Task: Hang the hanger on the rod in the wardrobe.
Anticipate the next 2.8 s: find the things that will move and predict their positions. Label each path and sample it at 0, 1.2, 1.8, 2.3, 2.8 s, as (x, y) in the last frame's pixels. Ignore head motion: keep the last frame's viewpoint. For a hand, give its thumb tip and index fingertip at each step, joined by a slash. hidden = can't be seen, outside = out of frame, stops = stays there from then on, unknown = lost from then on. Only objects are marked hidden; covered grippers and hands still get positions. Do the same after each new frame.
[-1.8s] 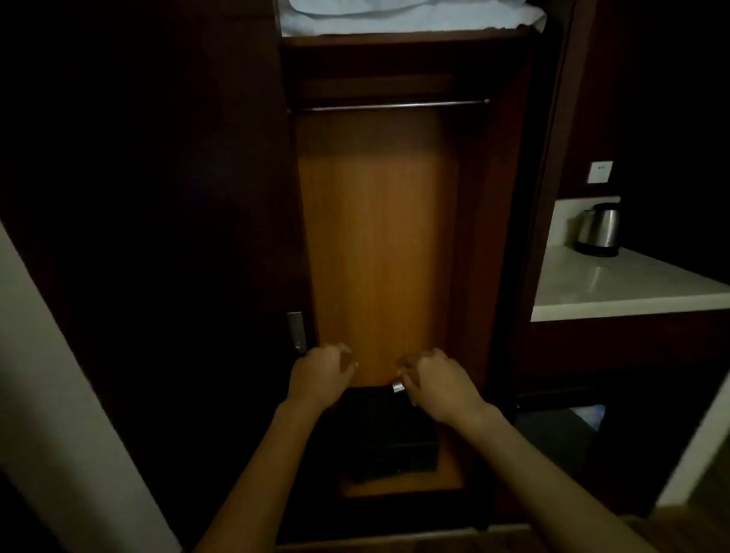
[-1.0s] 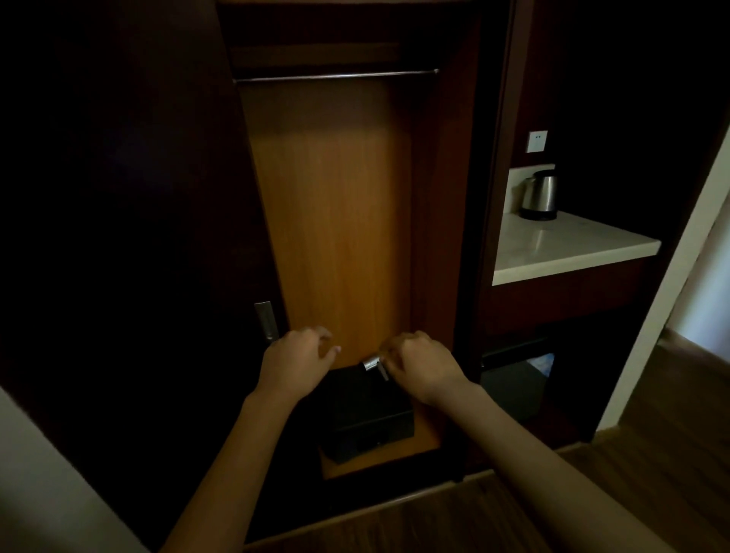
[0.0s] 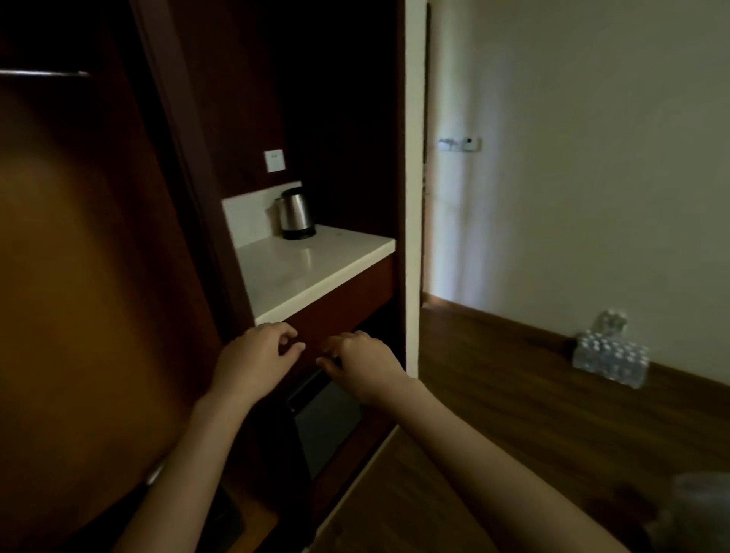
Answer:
left hand: (305, 339)/(298, 326) outside unknown
right hand: (316, 359)/(322, 349) outside unknown

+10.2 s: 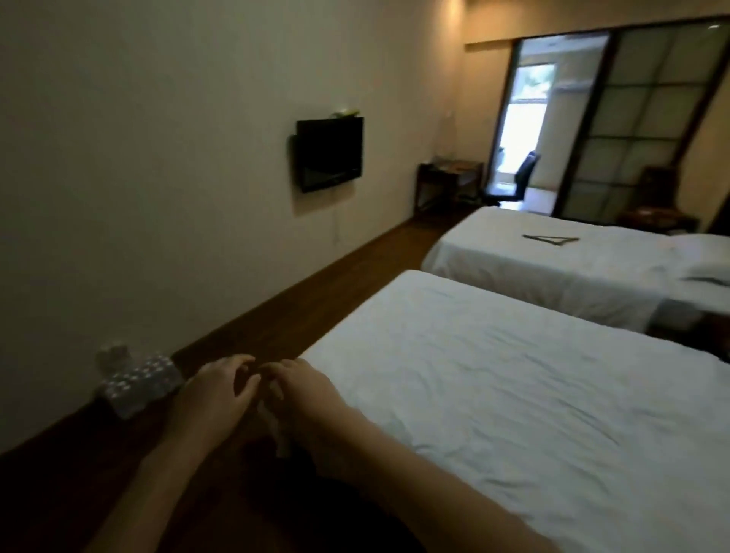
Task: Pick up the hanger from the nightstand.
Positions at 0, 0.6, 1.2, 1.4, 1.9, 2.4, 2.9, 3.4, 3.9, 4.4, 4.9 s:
left hand: (258, 372)/(253, 354) (600, 469)/(596, 447) (470, 374)/(463, 359) (343, 361)/(336, 347) (96, 367)/(90, 361) (91, 235)/(91, 231) (197, 209)/(197, 209) (282, 212)/(286, 211) (319, 208)/(326, 209) (369, 196)/(375, 198) (406, 194)/(410, 196)
right hand: (269, 394)/(260, 362) (601, 475)/(607, 451) (481, 383)/(482, 366) (374, 358)/(371, 345) (165, 361)/(155, 348) (123, 252)/(120, 243) (208, 218)/(210, 214) (285, 215)/(289, 215) (320, 210)/(328, 212) (371, 200)/(377, 202) (411, 200)/(417, 202)

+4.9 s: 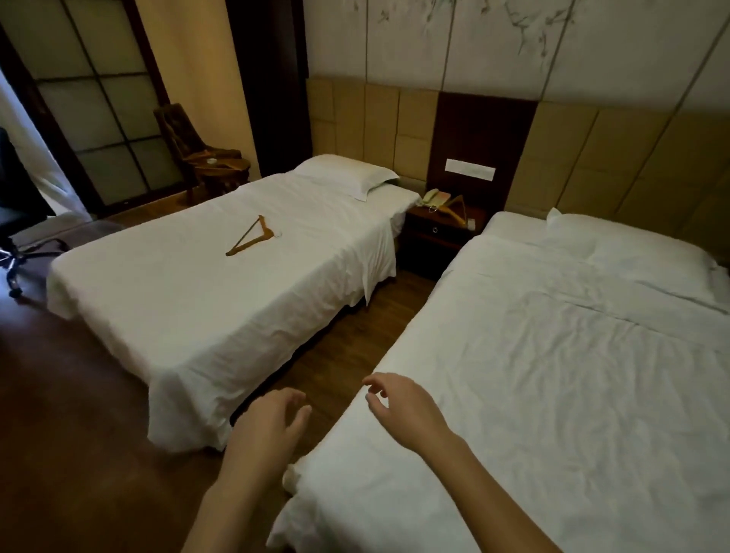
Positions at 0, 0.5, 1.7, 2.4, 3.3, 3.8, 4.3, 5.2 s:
wooden hanger with broad shoulders: (453, 212) (453, 212) (453, 212) (453, 212) (453, 210) (455, 206) (452, 157) (347, 160)
left hand: (310, 402)/(307, 388) (258, 288)/(261, 285) (382, 176)/(384, 177) (434, 163)/(433, 165) (435, 190)/(436, 192) (439, 184)/(440, 186) (437, 136)/(438, 140) (329, 149)/(326, 155)
right hand: (363, 392)/(361, 377) (298, 299)/(303, 292) (390, 185)/(391, 187) (441, 170)/(441, 173) (444, 210)/(450, 207) (449, 204)/(450, 205) (445, 151)/(447, 151) (349, 153)/(352, 157)

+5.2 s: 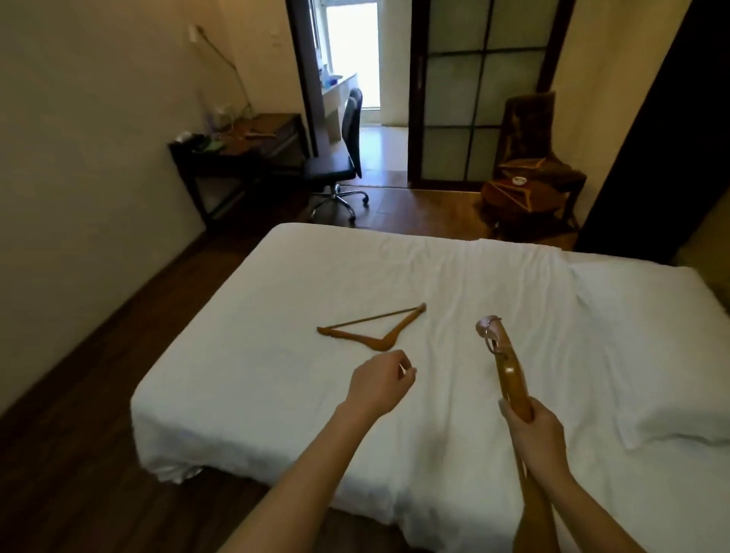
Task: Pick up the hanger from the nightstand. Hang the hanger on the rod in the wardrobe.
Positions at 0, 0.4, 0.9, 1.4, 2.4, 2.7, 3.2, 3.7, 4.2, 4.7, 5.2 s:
wooden hanger with broad shoulders: (514, 399) (474, 344) (459, 322) (461, 332) (298, 274) (101, 333) outside outside outside hidden hidden
slim wooden hanger: (378, 331) (378, 331) (378, 331) (378, 334) (199, 296) outside outside outside outside hidden hidden
left hand: (415, 366)/(409, 366) (385, 317)/(381, 320) (372, 326)/(375, 319) (367, 346)/(370, 336) (186, 263)/(212, 280) outside outside outside unknown
right hand: (501, 404)/(503, 419) (461, 341)/(467, 355) (444, 318)/(449, 327) (443, 318)/(449, 332) (282, 271)/(290, 278) (73, 332)/(86, 338) outside outside outside unknown

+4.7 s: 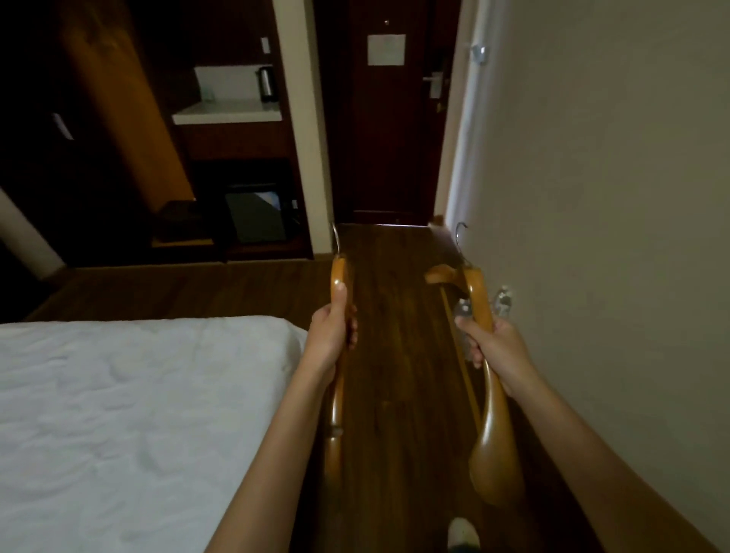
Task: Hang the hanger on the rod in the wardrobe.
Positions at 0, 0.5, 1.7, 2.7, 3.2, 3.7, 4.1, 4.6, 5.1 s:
wooden hanger with broad shoulders: (479, 359) (417, 202) (233, 123) (127, 100) (111, 66) (106, 23) (115, 18) (124, 28) (124, 30)
slim wooden hanger: (338, 359) (349, 210) (213, 120) (92, 91) (68, 64) (58, 37) (63, 35) (61, 28) (69, 22)
left hand: (343, 285)/(360, 318) (331, 174)/(345, 199) (200, 104)/(210, 120) (90, 76)/(101, 91) (68, 52)/(78, 65) (60, 29)/(69, 37) (64, 26)/(73, 35) (58, 11)/(67, 21) (67, 4)/(72, 16)
right hand: (457, 320)/(465, 326) (401, 183)/(401, 187) (224, 118)/(226, 123) (118, 95)/(122, 98) (107, 66)/(111, 72) (95, 4)/(98, 14) (107, 3)/(108, 11) (117, 11)/(117, 19) (116, 13)/(116, 20)

